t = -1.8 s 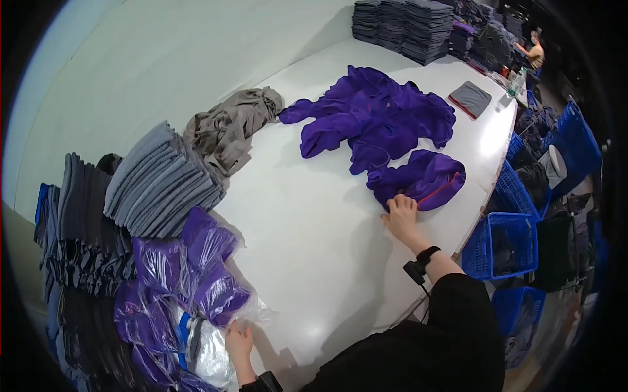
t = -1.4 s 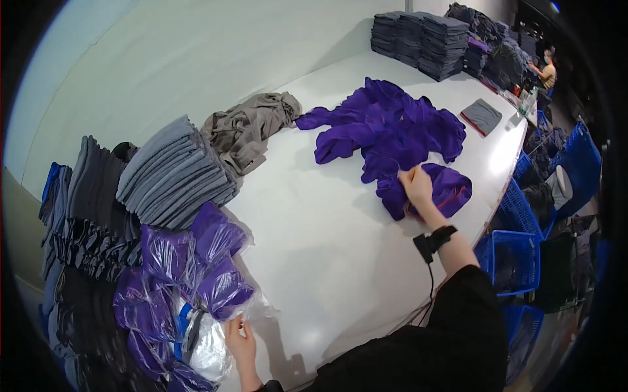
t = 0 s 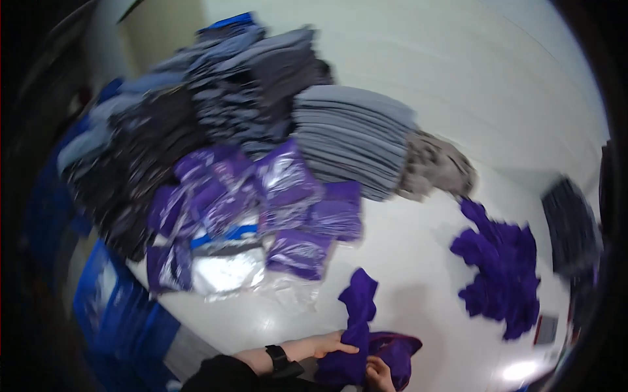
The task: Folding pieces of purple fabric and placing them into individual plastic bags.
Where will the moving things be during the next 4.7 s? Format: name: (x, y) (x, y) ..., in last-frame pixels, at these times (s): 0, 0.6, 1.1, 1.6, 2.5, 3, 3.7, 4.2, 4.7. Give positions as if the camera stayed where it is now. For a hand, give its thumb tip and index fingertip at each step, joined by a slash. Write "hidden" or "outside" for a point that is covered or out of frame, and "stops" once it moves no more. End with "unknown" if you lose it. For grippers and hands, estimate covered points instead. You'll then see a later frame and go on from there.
plain purple fabric piece: (353, 328) (347, 308) (395, 354) (434, 282) (374, 296) (366, 296) (321, 295) hidden hidden
purple fabric piece with red trim: (394, 355) (471, 320) (471, 320) (471, 320) (471, 320) (471, 320) (471, 320) (471, 320) (464, 308)
clear plastic bag holding purple fabric: (297, 258) (297, 258) (297, 258) (297, 258) (297, 258) (295, 262) (309, 284) (152, 225) (145, 246)
left hand: (360, 342)/(364, 334) (357, 345)/(348, 342) (339, 316)/(340, 311) (316, 238)/(321, 255) (372, 323)/(373, 313) (256, 278)/(260, 275) (321, 331)/(326, 318) (183, 226)/(181, 218) (187, 255)/(176, 239)
right hand: (372, 365)/(369, 355) (398, 352)/(403, 321) (433, 362)/(426, 345) (508, 310)/(505, 312) (365, 339)/(386, 321) (355, 298)/(360, 274) (330, 298)/(325, 298) (347, 315)/(350, 302) (452, 321)/(460, 313)

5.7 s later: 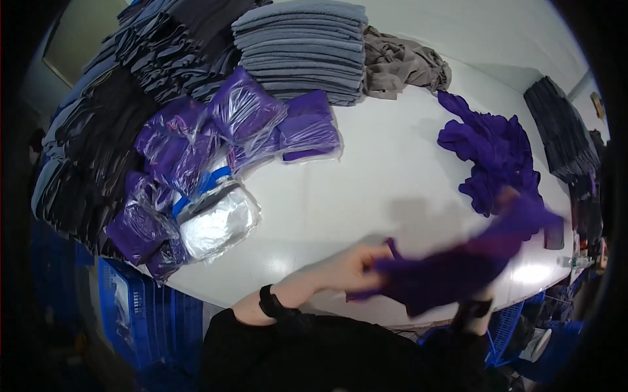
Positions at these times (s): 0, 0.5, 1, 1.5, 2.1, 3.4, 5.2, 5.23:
purple fabric piece with red trim: (461, 267) (377, 256) (354, 179) (352, 198) (328, 206) (351, 241) (261, 177) (266, 176)
clear plastic bag: hidden hidden hidden hidden (217, 218) (304, 223) (266, 191) (271, 190)
left hand: (374, 283)/(389, 266) (345, 246)/(345, 238) (246, 204)/(254, 213) (338, 226)/(335, 219) (224, 237)/(214, 218) (314, 236)/(317, 235) (256, 216)/(252, 204) (258, 218)/(254, 207)
right hand: (472, 260)/(443, 243) (430, 274)/(412, 233) (466, 222)/(470, 215) (393, 221)/(406, 206) (309, 195)/(320, 193) (324, 246)/(324, 230) (452, 206)/(458, 200) (446, 208)/(448, 202)

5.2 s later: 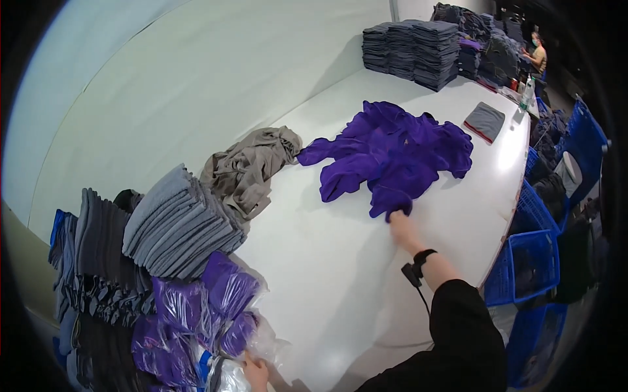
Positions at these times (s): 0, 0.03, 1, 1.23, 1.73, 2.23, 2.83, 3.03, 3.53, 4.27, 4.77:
purple fabric piece with red trim: (237, 333) (240, 330) hidden hidden (237, 332) (237, 332) (237, 332) (237, 332) (237, 332) (237, 359) (237, 353)
clear plastic bag: (251, 338) (254, 335) (251, 340) (251, 342) (251, 342) (251, 342) (251, 342) (251, 342) (251, 342) (248, 366) (244, 355)
plain purple fabric piece: (394, 194) (399, 200) (346, 298) (336, 373) (291, 373) (279, 365) (319, 326) (317, 309) (304, 316) (293, 373) (261, 349)
left hand: (258, 361)/(249, 355) (261, 362)/(252, 356) (345, 341)/(344, 328) (347, 341)/(346, 333) (301, 356)/(297, 345) (217, 350)/(218, 348) (293, 364)/(301, 366) (323, 323)/(316, 318) (259, 357)/(239, 354) (295, 375)/(283, 366) (283, 346)/(284, 338)
right hand: (391, 225)/(392, 216) (387, 232)/(386, 226) (379, 280)/(356, 294) (356, 328)/(350, 325) (368, 330)/(350, 317) (401, 219)/(394, 212) (417, 288)/(415, 286) (373, 279)/(374, 262) (294, 311)/(298, 294) (292, 339)/(283, 351) (300, 344)/(296, 345)

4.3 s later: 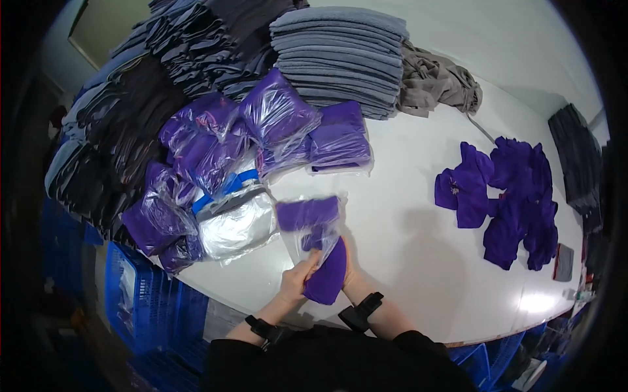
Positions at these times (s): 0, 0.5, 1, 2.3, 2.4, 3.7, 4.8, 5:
purple fabric piece with red trim: (307, 212) (311, 206) (313, 178) (313, 178) (313, 178) (293, 179) hidden hidden
clear plastic bag: (309, 227) (320, 215) (323, 190) (323, 190) (323, 190) (298, 196) (174, 134) hidden
plain purple fabric piece: (327, 267) (325, 220) (305, 202) hidden hidden (301, 202) hidden hidden
purple fabric piece with gold embroidery: (465, 186) (465, 186) (458, 198) (418, 194) (419, 206) (381, 251) hidden hidden
left hand: (313, 267)/(316, 251) (327, 232)/(334, 226) (352, 252)/(358, 221) (334, 190)/(327, 193) (333, 213)/(326, 216) (289, 242)/(293, 233) (188, 150)/(190, 143) (205, 150)/(198, 131)
right hand: (340, 233)/(320, 236) (346, 245)/(337, 241) (494, 223)/(496, 223) (517, 234)/(515, 237) (503, 255)/(503, 256) (364, 260)/(356, 236) (466, 253)/(485, 241) (474, 254)/(491, 249)

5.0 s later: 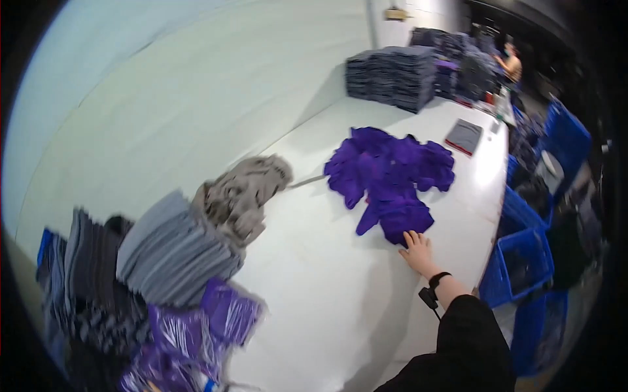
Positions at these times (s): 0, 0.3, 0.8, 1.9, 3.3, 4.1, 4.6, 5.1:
plain purple fabric piece: (404, 220) (412, 199) (404, 329) (358, 318) (321, 373) (394, 376) (342, 374) (380, 358)
left hand: (166, 390)/(149, 382) (217, 377)/(207, 368) (376, 330)/(363, 320) (300, 350)/(302, 341) outside outside outside outside
right hand: (402, 253)/(408, 233) (413, 203)/(417, 198) (374, 334)/(352, 312) (373, 268)/(371, 262) (414, 279)/(387, 310) (371, 378)/(363, 376) (375, 339)/(373, 338) (419, 263)/(409, 250)

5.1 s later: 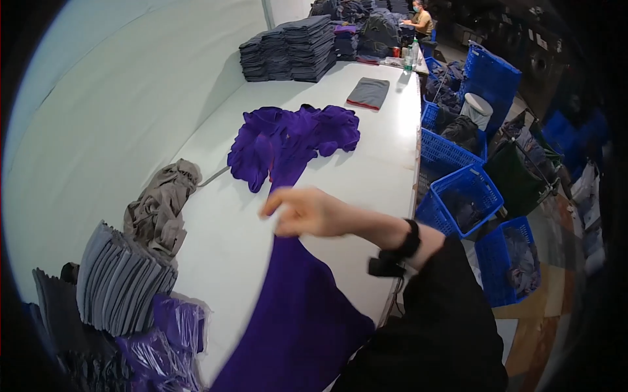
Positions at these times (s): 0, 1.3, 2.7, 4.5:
plain purple fabric piece: (294, 328) (263, 335) (266, 333) (211, 373)
clear plastic bag: hidden outside (245, 344) (206, 379)
plain purple fabric piece: (286, 169) (286, 169) (286, 169) (300, 303)
left hand: outside (264, 370)/(240, 378) (262, 366)/(257, 364) (285, 323)/(294, 315)
right hand: (278, 229)/(268, 218) (283, 344)/(272, 334) (272, 342)/(267, 340) (321, 277)/(305, 290)

